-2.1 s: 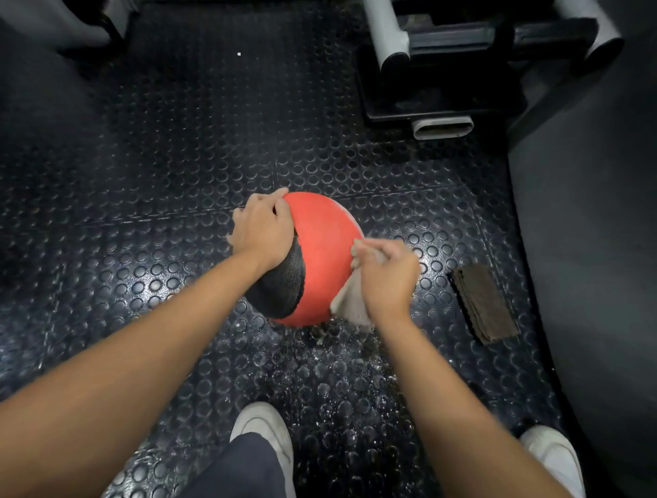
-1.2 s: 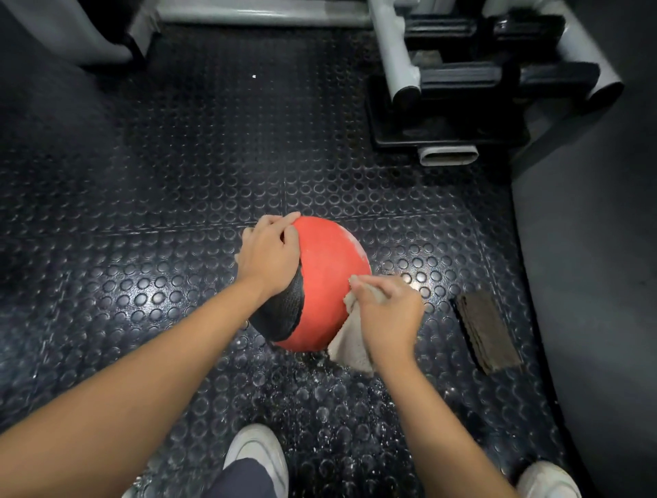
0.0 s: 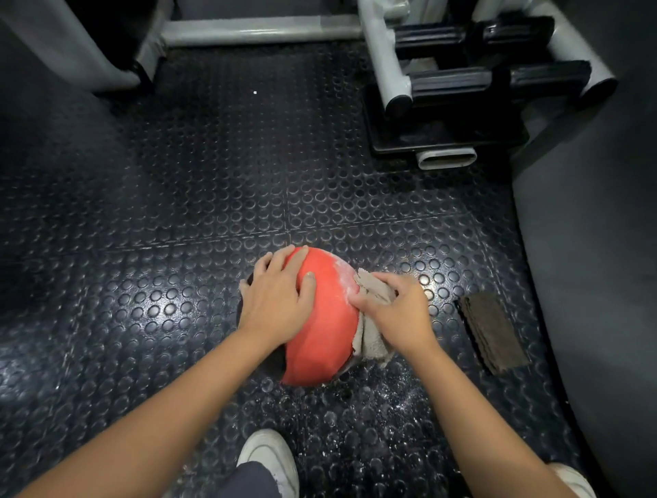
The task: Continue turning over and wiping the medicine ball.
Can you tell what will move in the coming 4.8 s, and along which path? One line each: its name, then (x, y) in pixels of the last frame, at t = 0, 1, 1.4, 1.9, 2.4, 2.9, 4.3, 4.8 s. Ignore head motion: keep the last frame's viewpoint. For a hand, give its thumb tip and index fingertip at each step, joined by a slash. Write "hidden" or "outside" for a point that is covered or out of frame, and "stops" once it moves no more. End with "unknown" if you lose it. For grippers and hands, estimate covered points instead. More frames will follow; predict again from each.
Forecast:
red and black medicine ball: (303, 316) (303, 325) (303, 327) (303, 326) (307, 317) (306, 313) (301, 320) (284, 317)
light grey cloth: (371, 320) (356, 316) (358, 329) (360, 329) (363, 321) (358, 331) (372, 329) (355, 327)
left hand: (308, 269)/(304, 244) (316, 287)/(314, 259) (316, 291)/(315, 262) (317, 285)/(317, 255) (318, 263)/(319, 240) (316, 258)/(319, 238) (296, 269)/(305, 247) (263, 266)/(274, 246)
right hand: (345, 296)/(356, 283) (352, 304)/(338, 299) (355, 319)/(338, 302) (344, 311)/(337, 303) (343, 312)/(347, 300) (344, 315)/(346, 306) (363, 286)/(361, 295) (345, 282)/(339, 289)

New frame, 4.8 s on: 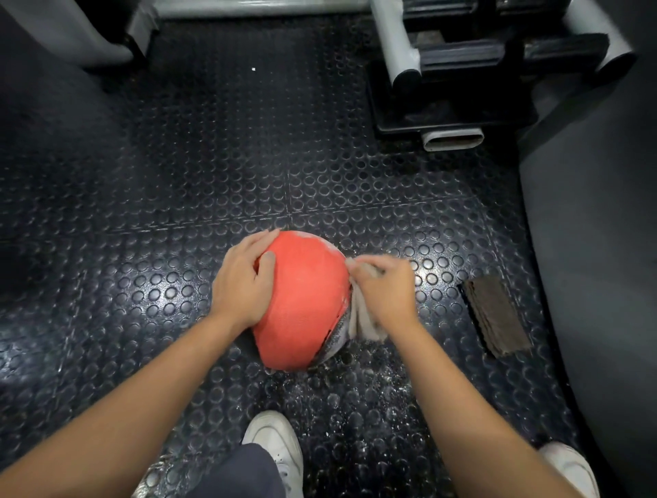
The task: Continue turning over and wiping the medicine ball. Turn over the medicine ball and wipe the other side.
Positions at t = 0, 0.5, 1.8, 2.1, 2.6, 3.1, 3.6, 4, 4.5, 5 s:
red and black medicine ball: (288, 300) (290, 297) (313, 313) (326, 307) (379, 272) (349, 268) (356, 286) (351, 287) (347, 278) (355, 287)
light grey cloth: (361, 310) (361, 300) (392, 381) (391, 373) (441, 328) (418, 330) (408, 287) (389, 271) (399, 277) (417, 287)
left hand: (268, 247)/(278, 228) (264, 244)/(274, 225) (277, 240)/(246, 218) (304, 243)/(309, 257) (348, 227)/(340, 220) (351, 234)/(305, 210) (373, 279)/(334, 236) (352, 250)/(328, 222) (348, 228)/(338, 205) (365, 246)/(350, 215)
right hand: (351, 265)/(345, 272) (346, 255)/(345, 263) (387, 308)/(386, 315) (369, 303)/(389, 335) (415, 278)/(431, 295) (400, 297)/(425, 269) (382, 245)/(402, 245) (377, 254)/(392, 243) (393, 239)/(390, 234) (404, 251)/(400, 246)

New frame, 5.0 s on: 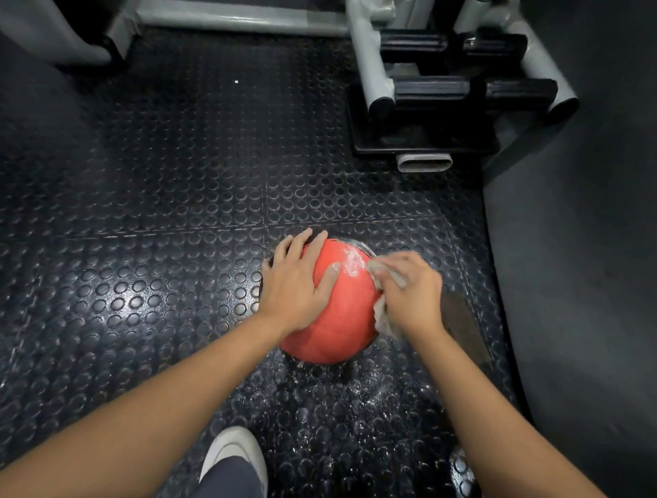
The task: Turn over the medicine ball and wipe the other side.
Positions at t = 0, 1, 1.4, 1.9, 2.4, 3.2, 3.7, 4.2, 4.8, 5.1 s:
light grey cloth: (384, 301) (374, 304) (372, 302) (367, 295) (375, 303) (361, 270) (366, 273) (367, 275) (363, 262) (403, 309)
left hand: (336, 261)/(323, 230) (324, 252)/(320, 227) (314, 253)/(309, 228) (313, 259)/(317, 228) (323, 259)/(327, 228) (318, 256)/(317, 232) (314, 254)/(314, 231) (317, 262)/(321, 236) (317, 261)/(321, 236) (307, 257)/(313, 231)
right hand: (373, 266)/(369, 261) (367, 279)/(364, 271) (357, 287)/(351, 276) (357, 291)/(348, 285) (358, 292)/(349, 290) (343, 237)/(339, 235) (349, 239)/(345, 233) (348, 240)/(343, 238) (338, 236)/(336, 231) (379, 280)/(378, 274)

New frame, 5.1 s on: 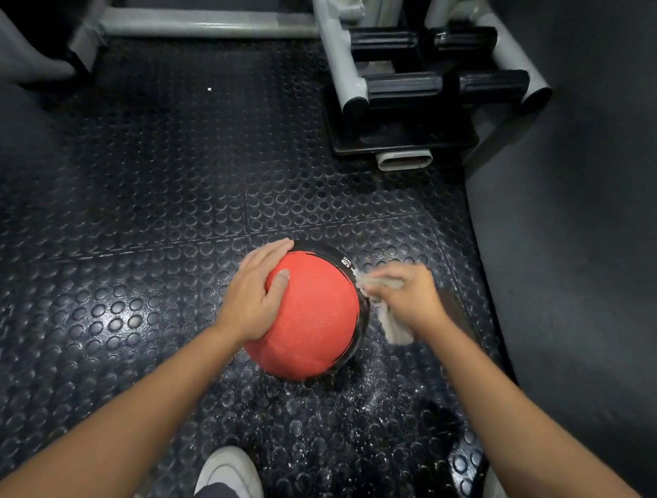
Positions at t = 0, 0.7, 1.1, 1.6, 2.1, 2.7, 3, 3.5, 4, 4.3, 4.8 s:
red and black medicine ball: (304, 309) (303, 310) (302, 308) (298, 304) (286, 293) (291, 288) (287, 284) (283, 291) stops
light grey cloth: (388, 313) (375, 301) (378, 326) (366, 333) (346, 279) (332, 298) (332, 296) (336, 298) (338, 295) (347, 278) (339, 282)
left hand: (285, 267)/(292, 239) (303, 269)/(298, 240) (297, 262)/(294, 236) (287, 255)/(286, 234) (279, 242)/(275, 222) (293, 236)/(291, 216) (291, 231)/(292, 214) (292, 240)/(292, 221) (291, 235)/(290, 217) (295, 244)/(295, 223) (292, 238)/(290, 219)
right hand: (363, 285)/(360, 279) (356, 272)/(354, 261) (358, 292)/(359, 280) (353, 293)/(353, 286) (329, 248)/(330, 238) (338, 267)/(327, 258) (325, 258)/(321, 253) (325, 260)/(322, 259) (332, 256)/(328, 253) (335, 244)/(331, 242) (329, 245)/(323, 243)

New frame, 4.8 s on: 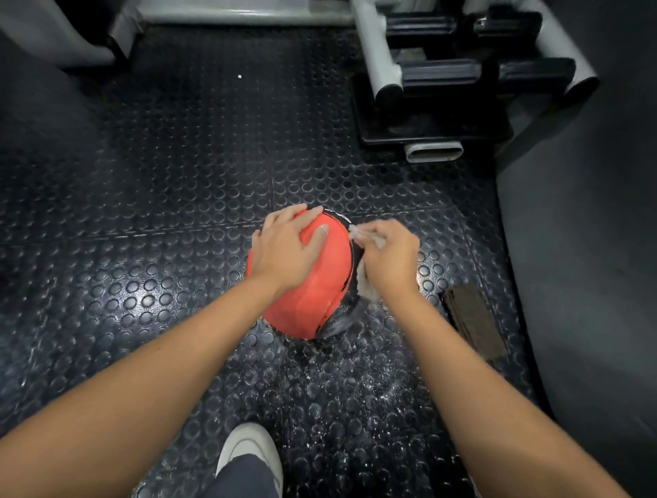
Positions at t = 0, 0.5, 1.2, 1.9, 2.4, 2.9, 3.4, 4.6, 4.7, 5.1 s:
red and black medicine ball: (310, 274) (312, 267) (306, 258) (321, 277) (319, 317) stops
light grey cloth: (366, 270) (357, 288) (339, 269) (365, 321) (389, 341) (388, 309) (392, 309) (377, 273) (367, 279) (351, 267)
left hand: (322, 224)/(320, 206) (318, 209)/(312, 197) (300, 194)/(294, 189) (307, 256)/(281, 247) (325, 354)/(344, 313) (332, 351)/(346, 306) (335, 355)/(352, 312) (346, 345)/(359, 301) (343, 346)/(356, 302) (341, 349)/(356, 305)
right hand: (358, 233)/(352, 231) (351, 255)/(347, 251) (341, 237)/(334, 233) (372, 285)/(372, 275) (385, 293)/(387, 288) (372, 269)/(368, 269) (378, 281)/(375, 274) (360, 269)/(355, 263) (353, 272)/(345, 267) (338, 266)/(331, 261)

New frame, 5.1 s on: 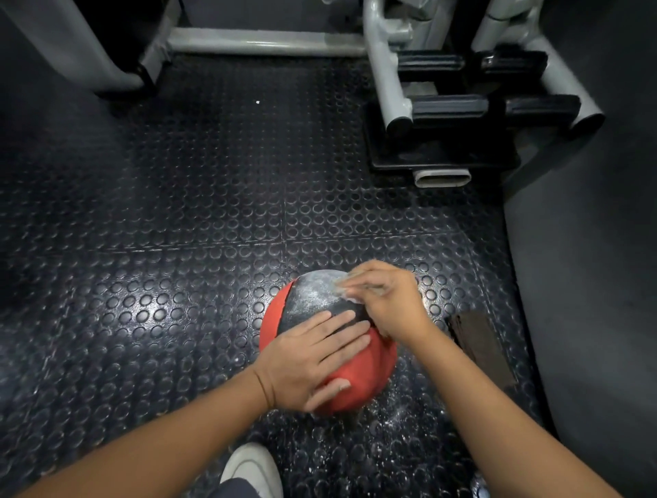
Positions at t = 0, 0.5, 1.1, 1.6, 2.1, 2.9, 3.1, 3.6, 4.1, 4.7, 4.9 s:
light grey cloth: (359, 292) (397, 314) (371, 302) (386, 364) (340, 284) (355, 307) (366, 301) (368, 302) (365, 306) (365, 326) (377, 310)
left hand: (347, 373)/(363, 330) (345, 376)/(364, 333) (335, 374)/(355, 332) (322, 336)/(322, 289) (311, 301)/(309, 273) (317, 292)/(324, 260) (313, 292)/(320, 259) (315, 294)/(321, 261) (312, 293)/(318, 261) (315, 291)/(320, 260) (319, 286)/(319, 258)
right hand: (347, 290)/(341, 286) (380, 290)/(374, 285) (354, 291)/(350, 284) (380, 337)/(380, 322) (334, 284)/(324, 280) (347, 291)/(335, 293) (340, 274)/(336, 272) (336, 273)/(335, 270) (331, 279)/(330, 276) (342, 310)/(337, 305) (348, 277)/(345, 272)

